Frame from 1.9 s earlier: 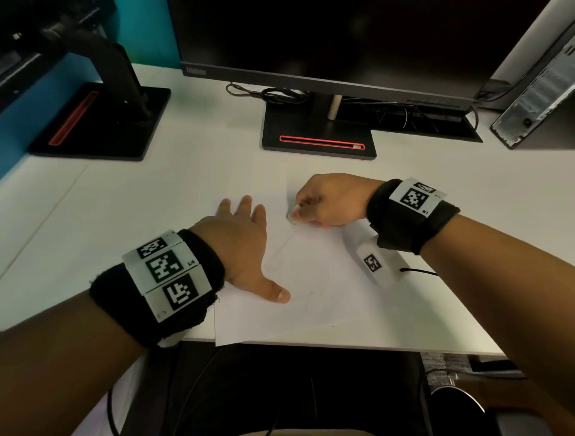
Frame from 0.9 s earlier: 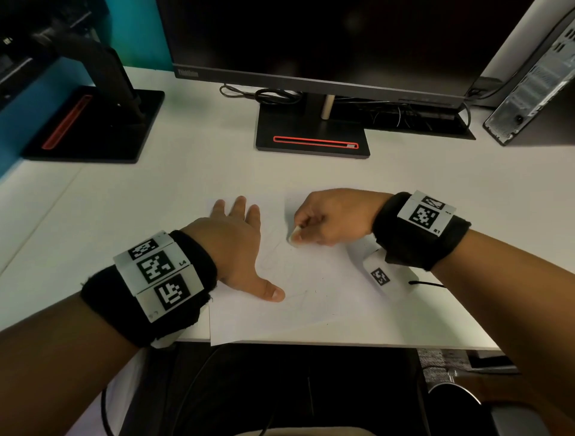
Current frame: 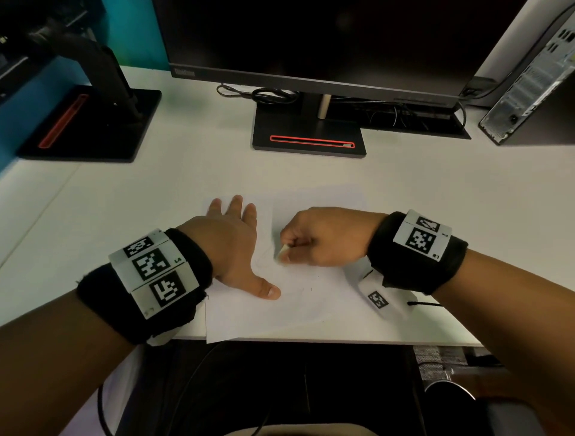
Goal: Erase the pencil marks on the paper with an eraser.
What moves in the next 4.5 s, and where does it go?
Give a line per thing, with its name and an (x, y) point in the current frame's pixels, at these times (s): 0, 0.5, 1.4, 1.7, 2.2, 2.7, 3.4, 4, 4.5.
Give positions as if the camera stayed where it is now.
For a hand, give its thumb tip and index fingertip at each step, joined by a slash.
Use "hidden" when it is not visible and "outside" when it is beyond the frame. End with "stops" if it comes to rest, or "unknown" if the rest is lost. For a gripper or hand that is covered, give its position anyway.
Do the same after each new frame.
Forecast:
small white eraser: (282, 254) (324, 221) (362, 243) (306, 260) (297, 258) (377, 209) (388, 254) (310, 240) (270, 238)
white sheet of paper: (289, 257) (289, 257) (293, 249) (293, 250) (296, 264) (293, 268) (289, 271) (284, 272) (284, 272)
left hand: (278, 296)/(250, 206) (279, 297)/(251, 205) (267, 301)/(248, 203) (256, 307)/(247, 204) (240, 327)/(250, 214) (234, 330)/(251, 214) (216, 332)/(243, 213) (210, 332)/(241, 213) (211, 331)/(238, 214)
right hand: (282, 254)/(308, 255) (321, 225)/(340, 242) (358, 243)/(352, 255) (305, 258)/(290, 276) (297, 258)/(271, 271) (369, 212)/(369, 225) (389, 255)/(381, 268) (309, 237)/(295, 252) (273, 235)/(266, 256)

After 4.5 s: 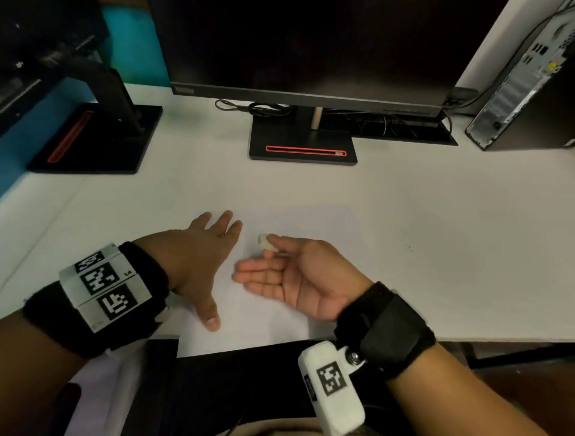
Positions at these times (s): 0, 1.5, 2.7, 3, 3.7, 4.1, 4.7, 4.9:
small white eraser: (266, 242) (288, 232) (305, 191) hidden hidden hidden (338, 167) (272, 215)
left hand: (211, 331)/(236, 220) (207, 331)/(251, 222) (209, 332)/(238, 221) (211, 337)/(244, 226) (211, 336)/(244, 225) (210, 338)/(244, 226) (231, 318)/(245, 226) (245, 306)/(238, 237)
right hand: (269, 239)/(262, 258) (291, 229)/(302, 240) (302, 189)/(299, 198) (269, 228)/(278, 243) (268, 222)/(282, 236) (285, 213)/(296, 227) (334, 167)/(329, 174) (271, 216)/(279, 226)

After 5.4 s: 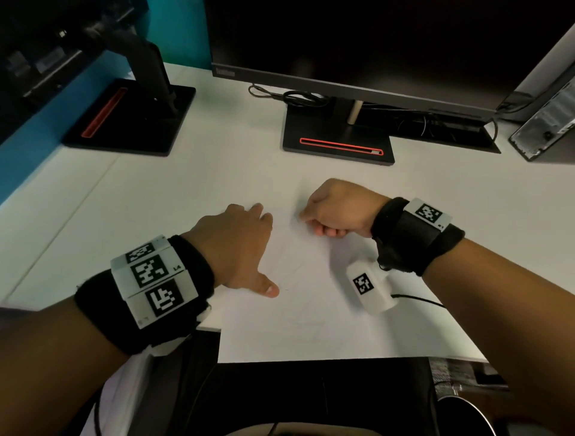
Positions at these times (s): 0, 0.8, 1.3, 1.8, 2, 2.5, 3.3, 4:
small white eraser: hidden hidden (292, 225) (291, 229) (282, 228) (278, 221) (269, 228) (275, 225)
left hand: (275, 293)/(262, 226) (276, 292)/(265, 218) (276, 293)/(267, 216) (276, 292)/(268, 214) (276, 292)/(269, 214) (277, 291)/(268, 213) (278, 290)/(264, 213) (277, 291)/(263, 212)
right hand: (303, 220)/(311, 233) (294, 220)/(308, 232) (293, 226)/(311, 235) (291, 229)/(311, 237) (284, 227)/(305, 235) (280, 220)/(299, 228) (271, 226)/(292, 233) (274, 222)/(295, 233)

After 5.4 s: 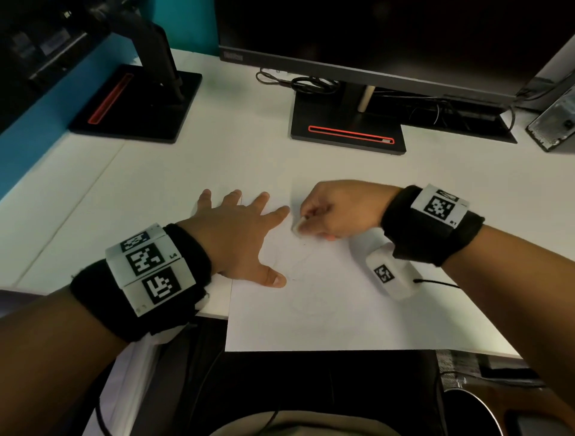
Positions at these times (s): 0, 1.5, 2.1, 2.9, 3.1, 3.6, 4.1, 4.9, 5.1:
small white eraser: (297, 227) (306, 246) (294, 248) (281, 239) (284, 222) (283, 236) (279, 254) (307, 225) (389, 185)
left hand: (287, 281)/(286, 205) (291, 300)/(304, 213) (290, 300)/(299, 219) (289, 301)/(278, 200) (288, 302)/(276, 201) (288, 302)/(274, 203) (289, 301)/(273, 202) (269, 313)/(275, 200) (272, 317)/(278, 201)
right hand: (297, 227)/(318, 235) (308, 247)/(329, 255) (295, 248)/(312, 256) (282, 237)/(306, 244) (282, 224)/(307, 233) (281, 235)/(307, 241) (279, 249)/(306, 254) (302, 221)/(293, 240) (382, 180)/(383, 193)

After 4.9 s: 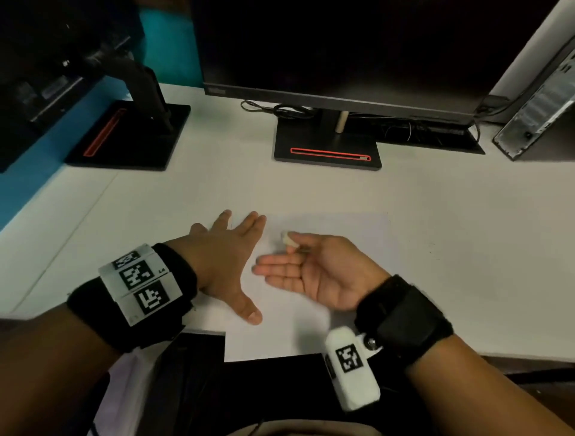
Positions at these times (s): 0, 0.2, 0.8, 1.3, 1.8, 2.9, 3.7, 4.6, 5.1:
small white eraser: (289, 240) (362, 199) (362, 183) (351, 193) (340, 198) (298, 276) (281, 281) (302, 266) (302, 277)
white sheet of paper: (314, 277) (314, 277) (314, 277) (314, 277) (314, 277) (336, 278) stops
left hand: (257, 326)/(260, 218) (259, 329)/(263, 220) (261, 332)/(265, 220) (261, 331)/(264, 219) (262, 331)/(268, 219) (281, 325)/(292, 239) (282, 326)/(291, 248) (281, 326)/(292, 241) (281, 327)/(293, 241)
right hand: (285, 236)/(276, 255) (356, 195)/(356, 207) (358, 185)/(355, 192) (349, 195)/(342, 199) (339, 200)/(332, 209) (297, 270)/(318, 281) (280, 277)/(287, 284) (299, 265)/(325, 275) (300, 272)/(327, 281)

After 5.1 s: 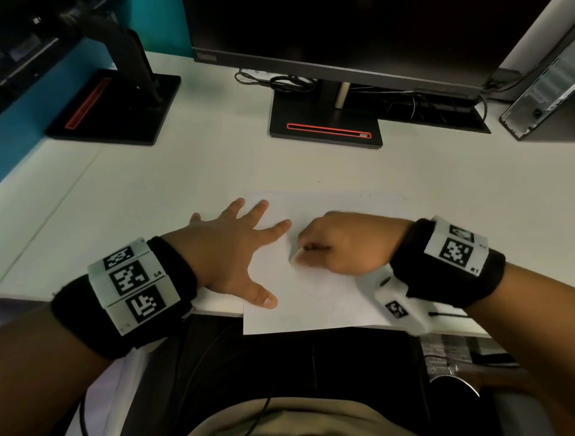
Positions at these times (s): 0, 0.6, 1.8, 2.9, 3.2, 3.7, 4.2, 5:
small white eraser: (296, 257) (310, 245) (316, 255) (299, 268) (299, 275) (318, 263) (335, 252) (313, 270)
left hand: (274, 307)/(287, 221) (274, 307)/(287, 222) (279, 305)/(290, 220) (296, 313)/(312, 231) (296, 313)/(313, 229) (296, 314)/(314, 226) (296, 315)/(314, 225) (294, 322)/(315, 226)
right hand: (294, 252)/(322, 261) (307, 244)/(337, 253) (315, 255)/(342, 263) (302, 269)/(312, 272) (302, 276)/(315, 278) (317, 264)/(340, 270) (331, 253)/(356, 258) (311, 273)/(330, 275)

